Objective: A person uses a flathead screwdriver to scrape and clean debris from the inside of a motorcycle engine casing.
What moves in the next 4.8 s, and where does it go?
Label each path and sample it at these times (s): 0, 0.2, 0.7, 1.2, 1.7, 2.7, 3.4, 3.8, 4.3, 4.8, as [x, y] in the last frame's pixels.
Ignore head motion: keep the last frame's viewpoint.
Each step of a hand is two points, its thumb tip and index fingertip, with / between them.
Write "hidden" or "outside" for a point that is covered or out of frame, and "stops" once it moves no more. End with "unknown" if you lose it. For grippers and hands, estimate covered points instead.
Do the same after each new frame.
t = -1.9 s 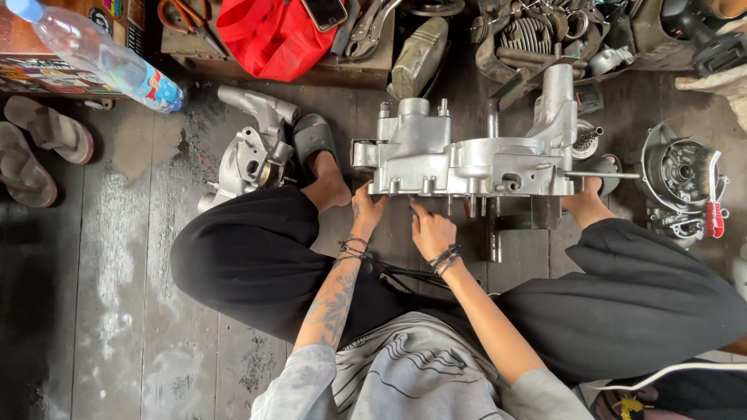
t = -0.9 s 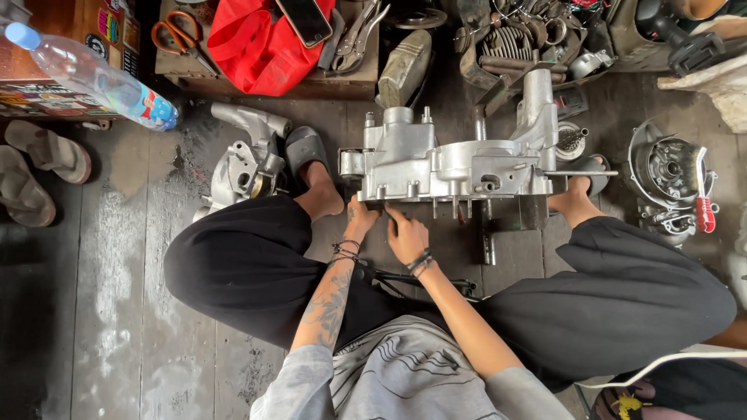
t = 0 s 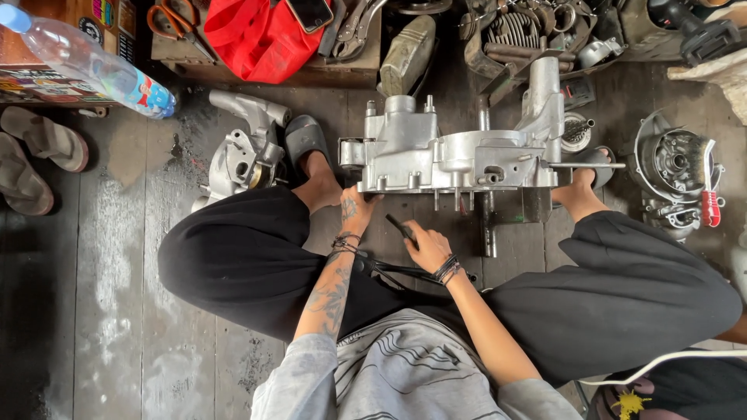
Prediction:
long flathead screwdriver: hidden hidden hidden hidden hidden [447, 177] [484, 271] [487, 261] [492, 252] [484, 251]
small dark scraper blade: [399, 228] [412, 220] [440, 209] [448, 210] [430, 240] hidden hidden hidden hidden hidden
left hand: [382, 194]/[367, 193] [382, 194]/[367, 194] [387, 190]/[370, 181] [385, 191]/[369, 183] [382, 192]/[365, 182] [367, 202]/[351, 186] [384, 200]/[365, 201] [380, 201]/[364, 201] [486, 217]/[484, 215] [471, 219]/[471, 219]
right hand: [408, 241]/[405, 224] [420, 240]/[417, 221] [443, 219]/[440, 212] [450, 220]/[450, 214] [442, 250]/[441, 243] [446, 217]/[454, 211] [479, 314]/[471, 297] [500, 305]/[493, 291] [507, 274]/[495, 255] [499, 270]/[486, 253]

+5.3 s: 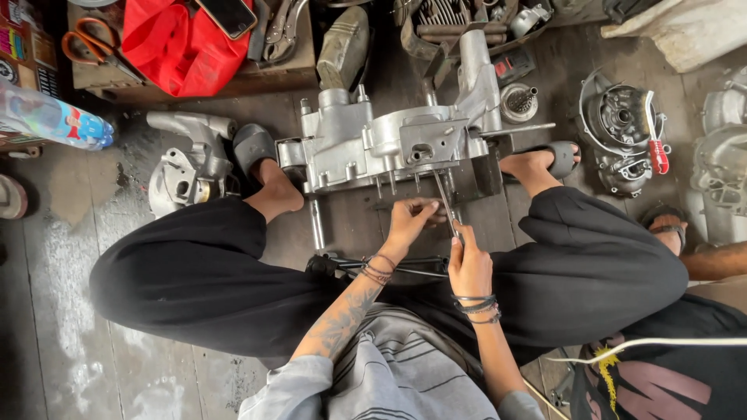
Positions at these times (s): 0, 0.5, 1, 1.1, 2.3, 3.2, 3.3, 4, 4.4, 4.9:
long flathead screwdriver: [451, 218] [447, 212] [462, 210] [456, 211] [457, 236] [440, 240] [437, 228] [462, 237] [462, 228] [466, 227]
left hand: [438, 204]/[438, 204] [393, 173]/[388, 182] [400, 163]/[390, 186] [402, 160]/[391, 187] [401, 173]/[379, 152] [398, 170]/[371, 148] [397, 171]/[370, 149] [395, 167]/[384, 171] [393, 165]/[380, 178] [398, 162]/[383, 180]
right hand: [457, 241]/[452, 225] [458, 231]/[449, 219] [477, 230]/[467, 218] [474, 234]/[463, 222] [469, 262]/[454, 255] [444, 262]/[430, 255] [442, 245]/[429, 236] [473, 269]/[455, 257] [471, 253]/[454, 241] [474, 268]/[461, 252]

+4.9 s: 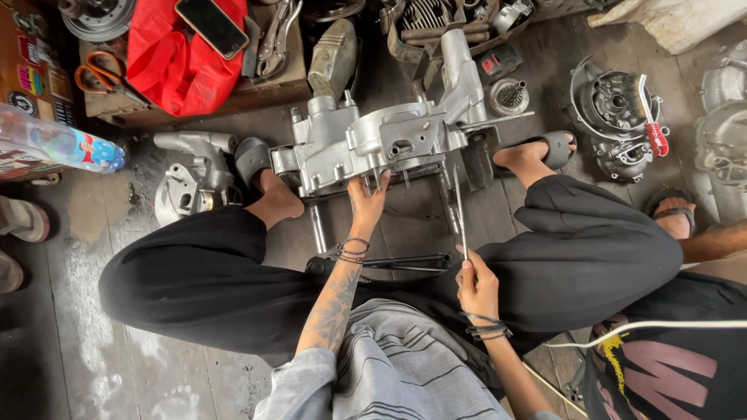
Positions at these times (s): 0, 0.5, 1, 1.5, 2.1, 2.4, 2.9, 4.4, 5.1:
long flathead screwdriver: [461, 225] [449, 229] [452, 224] [440, 227] [469, 225] [480, 195] [475, 192] [474, 189] [474, 200]
left hand: [390, 165]/[377, 184] [390, 165]/[377, 183] [390, 167]/[378, 184] [390, 167]/[380, 180] [389, 168]/[381, 180] [388, 170]/[382, 177] [390, 175]/[376, 162] [388, 179]/[377, 173] [389, 173]/[380, 184]
right hand: [471, 265]/[457, 250] [459, 266]/[449, 249] [461, 259]/[455, 241] [438, 260]/[437, 243] [466, 251]/[467, 233] [476, 220]/[480, 204] [468, 219]/[468, 209] [468, 211]/[465, 206] [469, 224]/[469, 219]

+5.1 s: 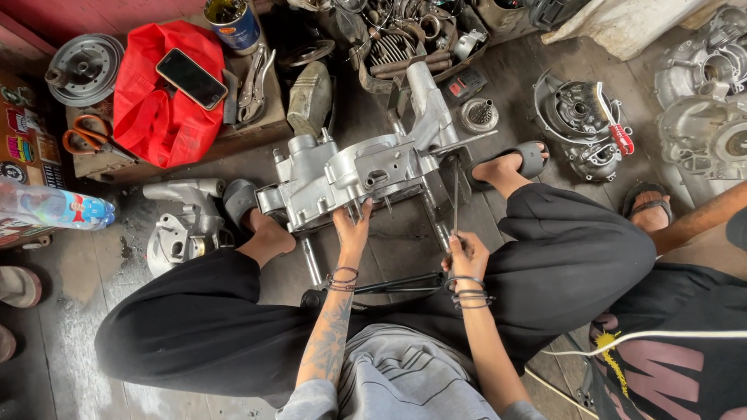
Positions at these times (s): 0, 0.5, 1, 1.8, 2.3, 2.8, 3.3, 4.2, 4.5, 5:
long flathead screwdriver: [455, 215] [459, 214] [440, 238] [440, 252] [441, 247] [443, 239] [416, 246] [420, 251] [424, 249] [442, 240]
left hand: [370, 199]/[362, 210] [368, 204]/[361, 204] [367, 206]/[351, 193] [366, 200]/[359, 203] [367, 198]/[361, 212] [366, 196]/[355, 216] stops
right hand: [453, 238]/[453, 234] [461, 231]/[450, 226] [440, 250]/[434, 247] [452, 275]/[442, 266] [455, 271]/[445, 260] [457, 260]/[446, 250] [422, 267]/[410, 264] [427, 279]/[415, 273] [429, 275]/[419, 268] [453, 272]/[451, 260]

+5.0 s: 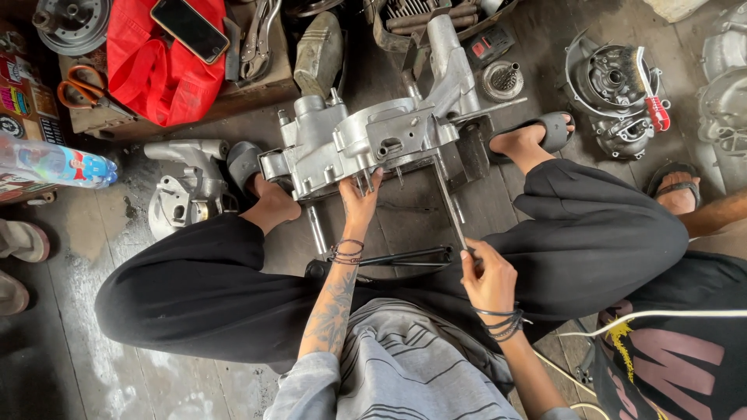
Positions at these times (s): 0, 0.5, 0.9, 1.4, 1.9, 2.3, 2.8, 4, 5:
long flathead screwdriver: [455, 219] [458, 212] [468, 206] [479, 208] [475, 215] [484, 210] [472, 207] [459, 218] [456, 228]
left hand: [381, 171]/[362, 188] [378, 167]/[361, 184] [377, 164]/[362, 180] [375, 175]/[356, 161] [375, 174]/[357, 160] [379, 174]/[368, 169] [374, 168]/[364, 179] [373, 168]/[356, 184] [372, 163]/[357, 181]
right hand: [465, 254]/[463, 241] [470, 244]/[467, 233] [482, 232]/[480, 227] [499, 230]/[495, 226] [497, 238]/[492, 233] [504, 236]/[501, 231] [487, 232]/[485, 223] [487, 244]/[483, 238] [479, 257]/[475, 250]

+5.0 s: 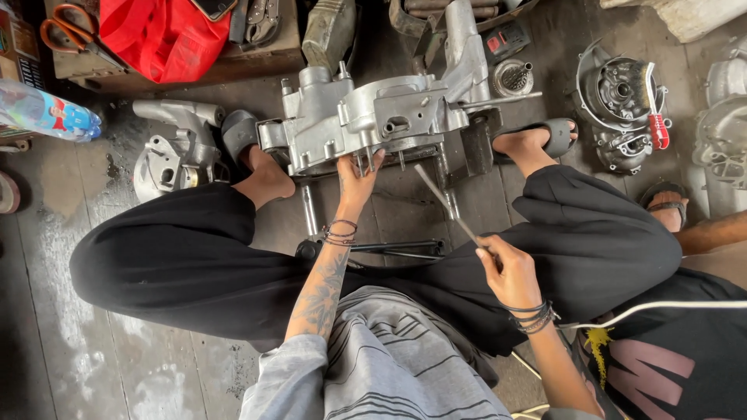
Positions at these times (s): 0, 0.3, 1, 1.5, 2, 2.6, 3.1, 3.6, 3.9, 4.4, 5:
long flathead screwdriver: [460, 220] [476, 213] [484, 198] [488, 199] [493, 192] [497, 178] [481, 192] [490, 193] [476, 217] [463, 218] [464, 210]
left hand: [383, 146]/[365, 164] [385, 151]/[369, 169] [287, 109]/[272, 74] [291, 98]/[280, 73] [300, 109]/[300, 84] [306, 118]/[308, 99] [306, 160]/[311, 141] [307, 164]/[312, 145] [316, 170]/[315, 155] [330, 172]/[322, 150] [324, 169]/[319, 137]
right hand: [480, 252]/[477, 244] [493, 250]/[487, 240] [491, 245]/[491, 221] [485, 242]/[491, 218] [492, 235]/[497, 210] [496, 216]/[498, 191] [488, 216]/[486, 203] [498, 227]/[496, 215] [488, 255]/[483, 243] [476, 251]/[469, 239] [478, 246]/[475, 232]

